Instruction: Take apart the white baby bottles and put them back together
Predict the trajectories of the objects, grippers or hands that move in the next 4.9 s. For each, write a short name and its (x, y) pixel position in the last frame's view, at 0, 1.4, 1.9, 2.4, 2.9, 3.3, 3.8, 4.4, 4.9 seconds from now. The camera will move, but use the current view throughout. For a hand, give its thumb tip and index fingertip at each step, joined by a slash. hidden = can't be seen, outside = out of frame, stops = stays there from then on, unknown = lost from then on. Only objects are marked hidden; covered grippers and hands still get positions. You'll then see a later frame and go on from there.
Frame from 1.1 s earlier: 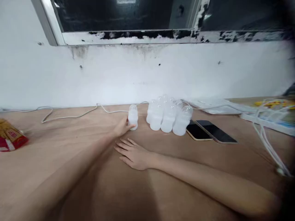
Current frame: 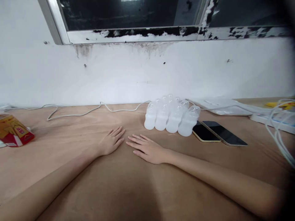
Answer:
white baby bottle body: (150, 120) (150, 120) (150, 120) (149, 117) (140, 122) (113, 129) (112, 122) (115, 122) (124, 132)
clear dome bottle cap: (152, 106) (152, 106) (152, 106) (148, 107) (143, 108) (132, 130) (134, 120) (137, 118) (141, 115)
translucent screw ring: (151, 111) (151, 111) (151, 111) (143, 118) (135, 125) (129, 130) (115, 119) (118, 116) (131, 131)
clear silicone nipple: hidden hidden hidden hidden hidden hidden (118, 116) (121, 113) (128, 120)

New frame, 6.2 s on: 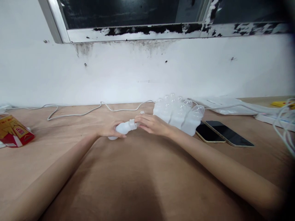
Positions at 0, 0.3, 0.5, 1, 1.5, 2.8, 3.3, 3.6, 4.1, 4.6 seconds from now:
white baby bottle body: (121, 130) (109, 117) (109, 114) (106, 114) (102, 114) stops
white baby bottle body: (164, 115) (164, 115) (164, 115) (164, 115) (164, 115) (164, 115) (164, 121) (151, 122) (128, 130) (114, 129)
clear dome bottle cap: (167, 105) (167, 105) (167, 105) (167, 105) (167, 105) (167, 105) (160, 106) (155, 108) (137, 113) (131, 109)
translucent screw ring: (133, 124) (135, 131) (133, 132) (128, 129) (127, 125) (123, 119) (123, 119) hidden hidden hidden
translucent screw ring: (166, 110) (166, 110) (166, 110) (166, 110) (166, 110) (166, 110) (154, 113) (147, 114) (134, 117) (125, 114)
clear silicone nipple: (138, 123) (138, 129) (135, 129) (130, 126) (130, 123) (129, 119) (130, 120) (130, 120) hidden hidden
left hand: (126, 135)/(127, 127) (115, 117)/(110, 114) (114, 116)/(110, 114) unknown
right hand: (141, 125)/(134, 123) (139, 131)/(136, 127) (134, 131)/(134, 129) (129, 127)/(131, 128) (129, 121)/(129, 124) (130, 121)/(130, 118) (159, 110)/(164, 103) (150, 119)/(152, 113) (133, 121)/(132, 115) (129, 117)/(123, 111)

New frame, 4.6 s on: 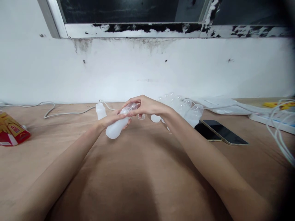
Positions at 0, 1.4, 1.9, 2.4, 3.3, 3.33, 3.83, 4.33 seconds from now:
white baby bottle body: (117, 127) (117, 126) (118, 127) (118, 127) (119, 127) (119, 128) (126, 128) (124, 130)
clear dome bottle cap: (132, 107) hidden (142, 115) (149, 115) stops
clear dome bottle cap: (159, 100) (159, 100) (159, 100) (159, 101) (158, 103) (158, 104) (165, 103) (165, 103)
translucent screw ring: (125, 113) (124, 112) (126, 113) (126, 114) (126, 113) (127, 114) (137, 125) (136, 128)
translucent screw ring: hidden hidden (160, 134) hidden hidden hidden (164, 108) (164, 108)
clear silicone nipple: (130, 109) (127, 106) (129, 107) (129, 107) (131, 107) (131, 107) (141, 123) (141, 127)
left hand: (130, 114)/(134, 115) (125, 109)/(134, 109) (127, 112)/(134, 111) (128, 114)/(134, 111) (130, 115)/(135, 111) (130, 116)/(135, 111) (139, 137)/(143, 115) (137, 140)/(135, 128)

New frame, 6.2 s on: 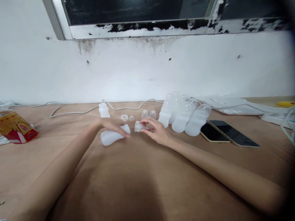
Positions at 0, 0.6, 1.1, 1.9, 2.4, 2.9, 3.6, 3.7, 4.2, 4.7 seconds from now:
white baby bottle body: (114, 135) (114, 111) stops
translucent screw ring: (138, 126) (135, 133) (134, 132) (130, 132) (130, 131) (119, 118) hidden hidden hidden (119, 118)
clear silicone nipple: (143, 126) (140, 132) (139, 131) (132, 129) (133, 129) (137, 113) (136, 117) (136, 117) (138, 118) (143, 117)
left hand: (129, 134)/(127, 128) (122, 110)/(118, 107) (117, 110)/(114, 103) (115, 113)/(114, 100) (134, 134)/(133, 129) (117, 121)/(121, 115) (120, 119)/(121, 117) (120, 121)/(121, 117) (123, 122)/(127, 116) (120, 125)/(125, 119)
right hand: (141, 131)/(139, 124) (140, 136)/(136, 129) (137, 132)/(136, 130) (131, 130)/(131, 130) (133, 126)/(133, 128) (137, 114)/(136, 112) (139, 117)/(138, 117) (139, 117)/(138, 117) (139, 117)/(138, 115) (163, 107)/(161, 104)

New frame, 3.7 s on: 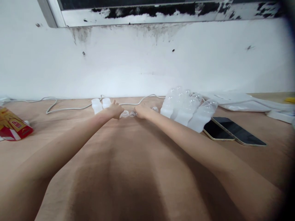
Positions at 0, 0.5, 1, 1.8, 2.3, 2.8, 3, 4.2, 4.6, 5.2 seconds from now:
white baby bottle body: (166, 110) (166, 110) (164, 115) (166, 122) (170, 125) (169, 126) (168, 127) (121, 126) (123, 126) (134, 134)
clear dome bottle cap: (171, 98) (171, 98) (170, 102) (169, 107) (173, 108) (174, 108) (175, 108) (160, 122) (158, 117) (161, 116)
translucent screw ring: (169, 104) (169, 104) hidden hidden hidden hidden (173, 115) (128, 116) (130, 118) (140, 134)
clear silicone nipple: (136, 113) (137, 114) (143, 114) stops
clear silicone nipple: hidden hidden hidden hidden hidden hidden hidden (132, 112) (134, 113) (140, 123)
left hand: (119, 117)/(120, 113) (122, 118)/(126, 112) (118, 122)/(124, 115) (122, 122)/(128, 114) (98, 108)/(89, 98) (106, 115)/(105, 105) (96, 105)/(88, 97) (134, 121)/(128, 118) (135, 122)/(129, 119) (142, 138)/(137, 126)
right hand: (139, 113)/(138, 113) (138, 113)/(138, 111) (164, 103)/(163, 99) (165, 110)/(162, 107) (170, 113)/(167, 110) (170, 113)/(167, 110) (165, 115)/(167, 105) (158, 124)/(158, 118) (158, 120)/(159, 111) (139, 130)/(138, 129)

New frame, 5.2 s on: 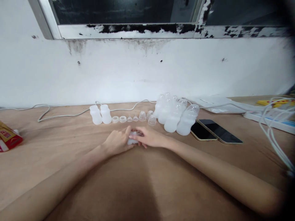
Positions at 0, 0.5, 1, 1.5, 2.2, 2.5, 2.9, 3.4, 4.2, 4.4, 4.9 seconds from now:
white baby bottle body: (128, 139) (127, 138) (127, 139) (126, 137) (113, 143) (94, 122) (88, 124) (86, 122) (91, 123) (90, 120) (90, 120)
translucent screw ring: (134, 138) (134, 136) (135, 137) (134, 133) (137, 131) (136, 129) (137, 129) (136, 129) (137, 130) (136, 133) (131, 134)
clear silicone nipple: (133, 127) (138, 136) (140, 136) (138, 132) (141, 129) (140, 129) (141, 128) (140, 128) (141, 129) (140, 131) (135, 133)
left hand: (136, 142)/(131, 131) (134, 143)/(131, 130) (135, 145)/(132, 129) (132, 143)/(130, 128) (128, 147)/(129, 135) (103, 120)/(103, 113) (95, 124)/(97, 119) (92, 130)/(94, 124) (90, 135)/(90, 126) (102, 140)/(97, 137) (134, 139)/(134, 130)
right hand: (132, 134)/(131, 134) (132, 142)/(131, 135) (134, 130)/(140, 140) (138, 136)/(136, 131) (144, 132)/(138, 130) (141, 132)/(138, 127) (141, 132)/(139, 126) (142, 131)/(138, 126) (141, 133)/(139, 127) (139, 134)/(139, 130) (136, 134)/(134, 132)

